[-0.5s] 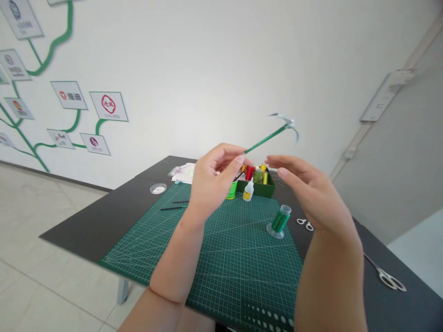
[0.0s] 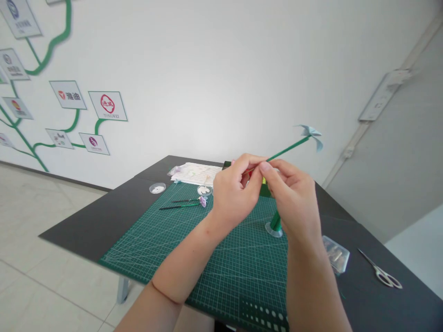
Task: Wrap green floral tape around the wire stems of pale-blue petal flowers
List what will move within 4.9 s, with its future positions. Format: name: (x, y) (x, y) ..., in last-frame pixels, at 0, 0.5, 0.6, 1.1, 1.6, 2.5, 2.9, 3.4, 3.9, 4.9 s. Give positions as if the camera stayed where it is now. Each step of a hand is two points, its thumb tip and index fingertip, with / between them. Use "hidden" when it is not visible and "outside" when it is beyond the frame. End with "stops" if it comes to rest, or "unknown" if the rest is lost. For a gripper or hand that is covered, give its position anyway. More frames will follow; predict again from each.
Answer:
pale-blue flower with green stem: (292, 147) (256, 145) (256, 154) (277, 224) (307, 246) (255, 130) (229, 107) (182, 95) (95, 87) (287, 145)
thin green thread: hidden hidden hidden hidden hidden hidden (256, 153) (247, 152) (209, 151) hidden
left hand: (261, 166)/(268, 164) (235, 160)/(240, 159) (234, 165)/(241, 165) (248, 212)/(255, 221) (258, 228)/(266, 238) (232, 152)/(234, 149) (211, 140)/(212, 137) (179, 133)/(179, 128) (126, 136)/(124, 126) (259, 165)/(267, 162)
right hand: (260, 162)/(254, 173) (256, 170)/(251, 171) (259, 172)/(253, 173) (293, 166)/(287, 168) (276, 166)/(273, 163) (262, 179)/(259, 185) (296, 162)/(292, 168) (309, 171)/(307, 174) (300, 180)/(303, 185) (258, 162)/(250, 168)

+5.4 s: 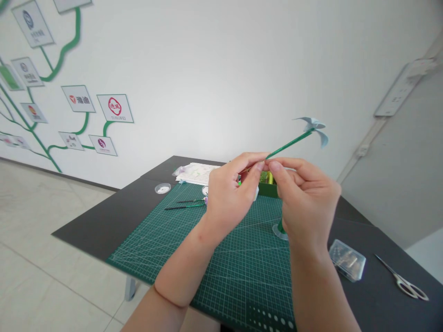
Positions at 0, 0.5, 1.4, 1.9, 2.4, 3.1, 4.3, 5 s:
pale-blue flower with green stem: (295, 141) (258, 142) (310, 252) (301, 166) (255, 127) (256, 127) (273, 187) (323, 243)
left hand: (263, 164)/(273, 159) (236, 159)/(240, 159) (271, 230)/(275, 238) (263, 178)/(259, 184) (232, 149)/(235, 144) (231, 149)/(234, 144) (253, 187)/(257, 191) (279, 231)/(280, 236)
right hand: (271, 163)/(265, 167) (281, 178)/(276, 179) (323, 154)/(316, 150) (270, 170)/(263, 170) (261, 195)/(252, 196) (291, 163)/(295, 163) (290, 188)/(286, 186) (314, 164)/(308, 161)

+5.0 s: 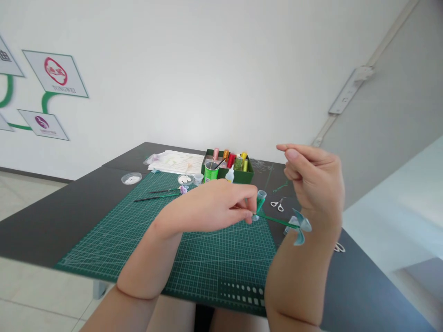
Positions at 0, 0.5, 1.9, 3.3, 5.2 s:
pale-blue flower with green stem: (283, 222) (274, 222) (282, 232) (287, 244) (213, 205)
thin green thread: (271, 177) (273, 186) (277, 185) (262, 184) (273, 188)
left hand: (248, 215)/(248, 220) (245, 215)/(242, 219) (250, 218)/(248, 225) (247, 226)/(248, 238) (199, 197)/(200, 205)
right hand: (282, 151)/(277, 148) (270, 155)/(265, 150) (280, 152)/(276, 147) (267, 154)/(265, 146) (304, 151)/(301, 133)

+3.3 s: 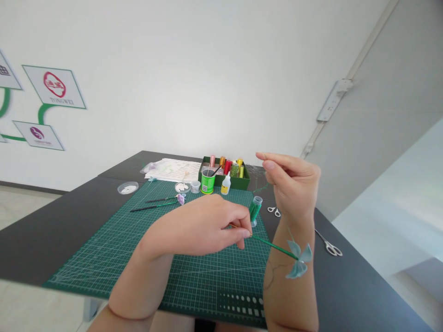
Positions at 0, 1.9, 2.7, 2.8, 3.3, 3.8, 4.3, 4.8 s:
pale-blue flower with green stem: (280, 249) (210, 212) (225, 192) (224, 193) (223, 212) (209, 207) (215, 206) (214, 190)
thin green thread: (255, 191) (268, 194) (262, 187) (261, 186) (255, 179) (269, 178) hidden hidden
left hand: (243, 232)/(244, 245) (196, 205)/(197, 213) (211, 188)/(207, 188) (211, 189)/(207, 189) (206, 198)/(207, 199) (196, 194)/(196, 195) (198, 193)/(200, 193) (198, 184)/(197, 185)
right hand: (259, 162)/(256, 155) (294, 159)/(290, 142) (233, 186)/(232, 191) (234, 188)/(237, 198) (267, 159)/(261, 173) (310, 152)/(304, 157) (250, 190)/(236, 178) (219, 220)/(208, 173)

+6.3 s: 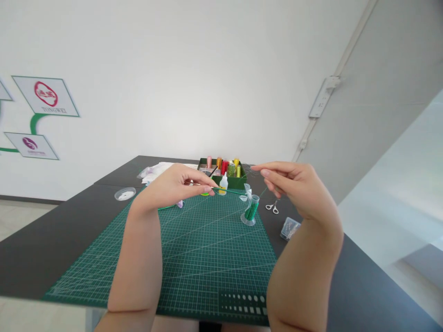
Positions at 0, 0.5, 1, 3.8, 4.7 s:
pale-blue flower with green stem: (234, 192) (206, 136) (181, 125) hidden (263, 147)
thin green thread: (262, 191) (236, 169) (224, 159) hidden hidden
left hand: (211, 189)/(217, 192) (189, 153)/(190, 149) (172, 142)/(171, 137) unknown
right hand: (261, 172)/(250, 170) (262, 188)/(253, 183) (286, 172)/(284, 168) (276, 201)/(273, 189) (248, 152)/(239, 157)

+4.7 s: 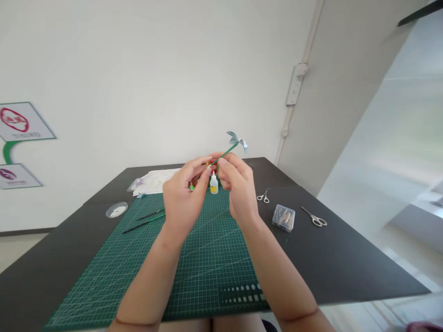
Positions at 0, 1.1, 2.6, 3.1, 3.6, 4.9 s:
pale-blue flower with green stem: (230, 148) (220, 147) (216, 164) (234, 240) (230, 248) (223, 234)
left hand: (210, 169)/(212, 159) (204, 170)/(215, 176) (198, 173)/(199, 178) (215, 237)/(215, 244) (214, 248)/(215, 254) (205, 240)/(207, 243)
right hand: (215, 156)/(210, 161) (207, 162)/(205, 169) (222, 174)/(215, 175) (223, 201)/(214, 203) (223, 214)/(214, 213) (219, 226)/(211, 228)

